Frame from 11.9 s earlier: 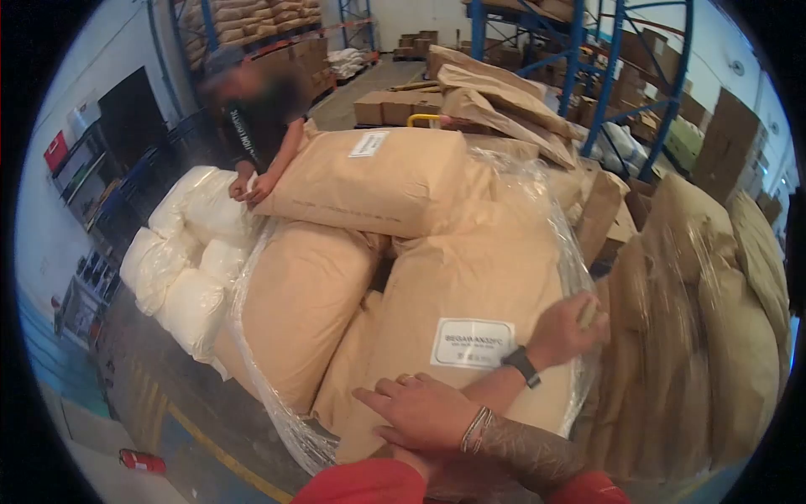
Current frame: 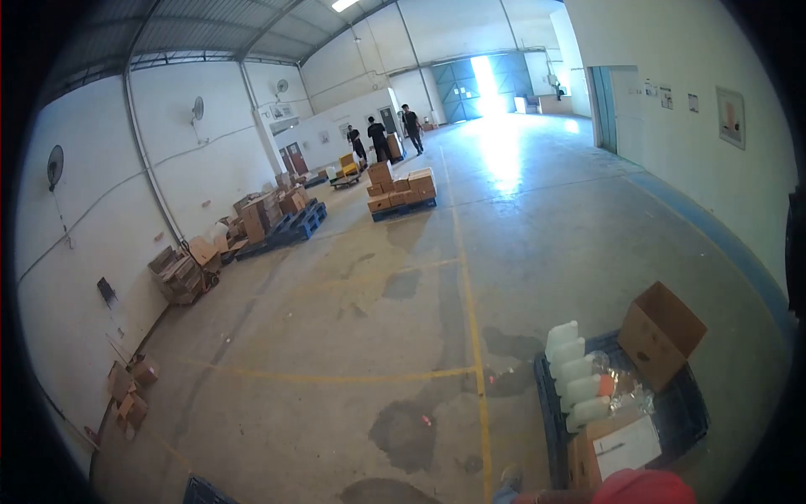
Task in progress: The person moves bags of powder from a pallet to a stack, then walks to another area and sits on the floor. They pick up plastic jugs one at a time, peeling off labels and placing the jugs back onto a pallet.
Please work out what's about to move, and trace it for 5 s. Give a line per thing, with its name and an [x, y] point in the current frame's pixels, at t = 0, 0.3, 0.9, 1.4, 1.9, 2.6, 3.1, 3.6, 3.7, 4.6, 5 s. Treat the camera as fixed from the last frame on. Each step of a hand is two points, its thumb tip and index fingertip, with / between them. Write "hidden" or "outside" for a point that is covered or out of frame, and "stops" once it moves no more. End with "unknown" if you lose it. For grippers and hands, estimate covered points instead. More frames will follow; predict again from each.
small box cutter: hidden hidden hidden hidden hidden [457, 361] [479, 376] [487, 373] [489, 373] [491, 379] [507, 387]

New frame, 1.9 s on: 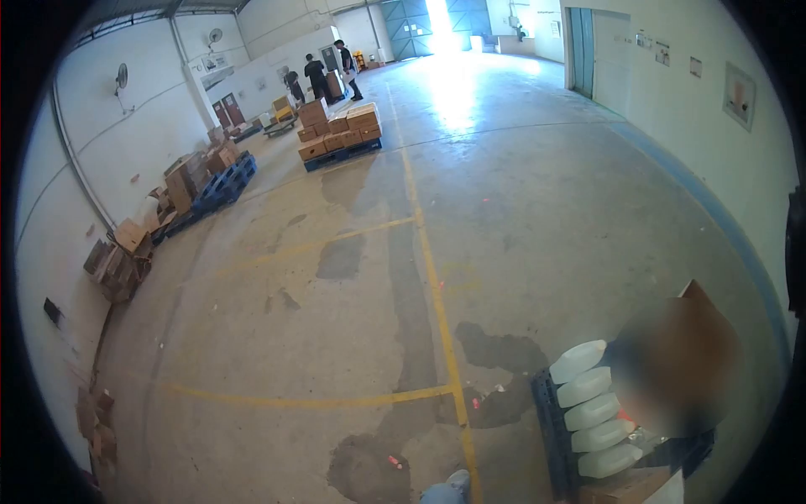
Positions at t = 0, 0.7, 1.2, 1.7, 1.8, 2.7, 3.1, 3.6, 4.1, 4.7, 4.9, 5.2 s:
white plastic jug: [608, 461] [608, 461] [608, 461] [601, 459] [602, 459] [599, 470] [596, 468] [594, 465] [586, 459] [591, 464] stops
small box cutter: hidden [441, 474] [479, 481] [490, 464] [492, 463] [493, 467] [518, 473] [538, 480] [570, 466] [576, 470] stops
left hand: outside [461, 475]/[449, 465] [495, 477]/[487, 471] [505, 465]/[499, 452] [507, 464]/[502, 452] [503, 466]/[504, 461] [529, 474]/[530, 469] [544, 484]/[548, 477] [575, 472]/[581, 459] [586, 474]/[582, 465] stops
right hand: outside [605, 452]/[623, 446] [622, 449]/[635, 446] [629, 441]/[634, 442] [630, 444]/[630, 446] [615, 466]/[616, 465] [609, 464]/[610, 466] [603, 453]/[599, 449] [568, 481]/[576, 479] [573, 482]/[579, 479] stops

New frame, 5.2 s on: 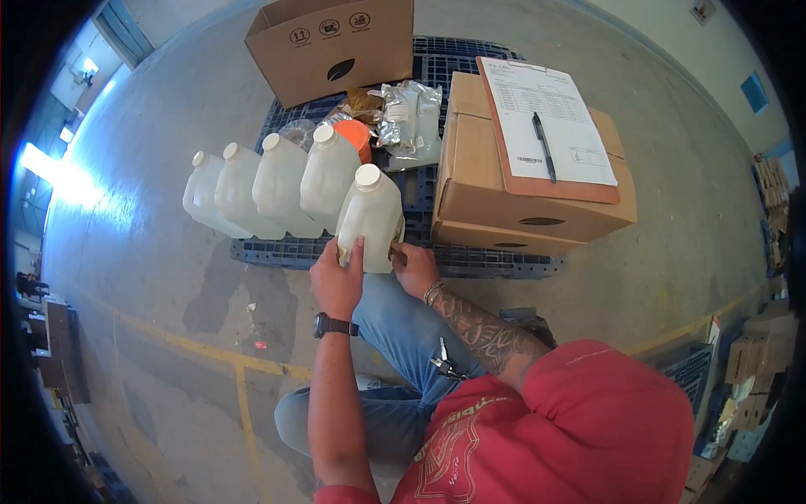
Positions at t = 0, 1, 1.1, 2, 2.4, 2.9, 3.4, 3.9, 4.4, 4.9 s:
small box cutter: [343, 257] [344, 259] [344, 259] [342, 261] [343, 261] [341, 261] [329, 258] [320, 258] stops
left hand: [361, 239]/[345, 243] [363, 241]/[346, 244] [363, 244]/[346, 248] [362, 242]/[344, 243] [363, 243]/[346, 244] [363, 245]/[345, 245] [352, 247]/[337, 240] [343, 250]/[331, 236] stops
right hand: [392, 256]/[392, 246] [390, 259]/[396, 256] [398, 260]/[404, 258] [401, 258]/[405, 254] [393, 261]/[400, 258] [431, 264]/[429, 264] [405, 241]/[404, 240] [403, 233]/[397, 226] stops

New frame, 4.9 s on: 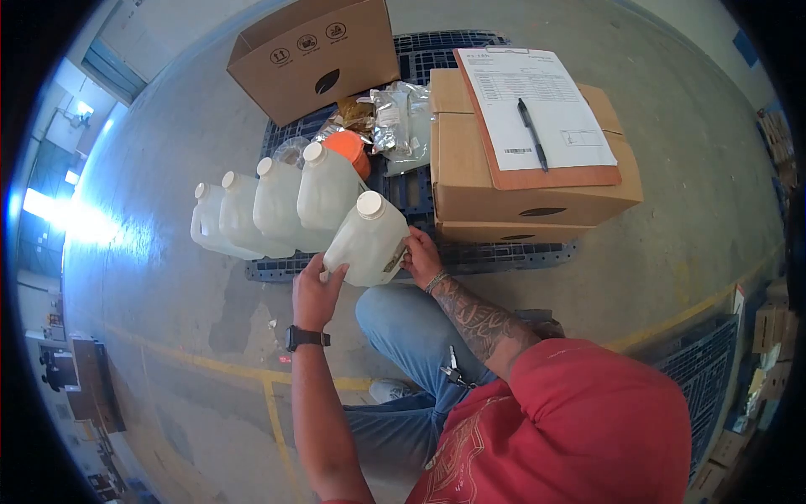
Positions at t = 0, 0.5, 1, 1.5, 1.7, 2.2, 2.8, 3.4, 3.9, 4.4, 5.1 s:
right hand: [405, 237]/[404, 229] [406, 234]/[403, 228] [403, 236]/[403, 227] [407, 233]/[403, 227] [412, 234]/[405, 228] [405, 235]/[404, 245] [403, 237]/[405, 243] [402, 235]/[402, 244] [403, 236]/[404, 244] [400, 234]/[404, 239] [368, 254]/[371, 223]

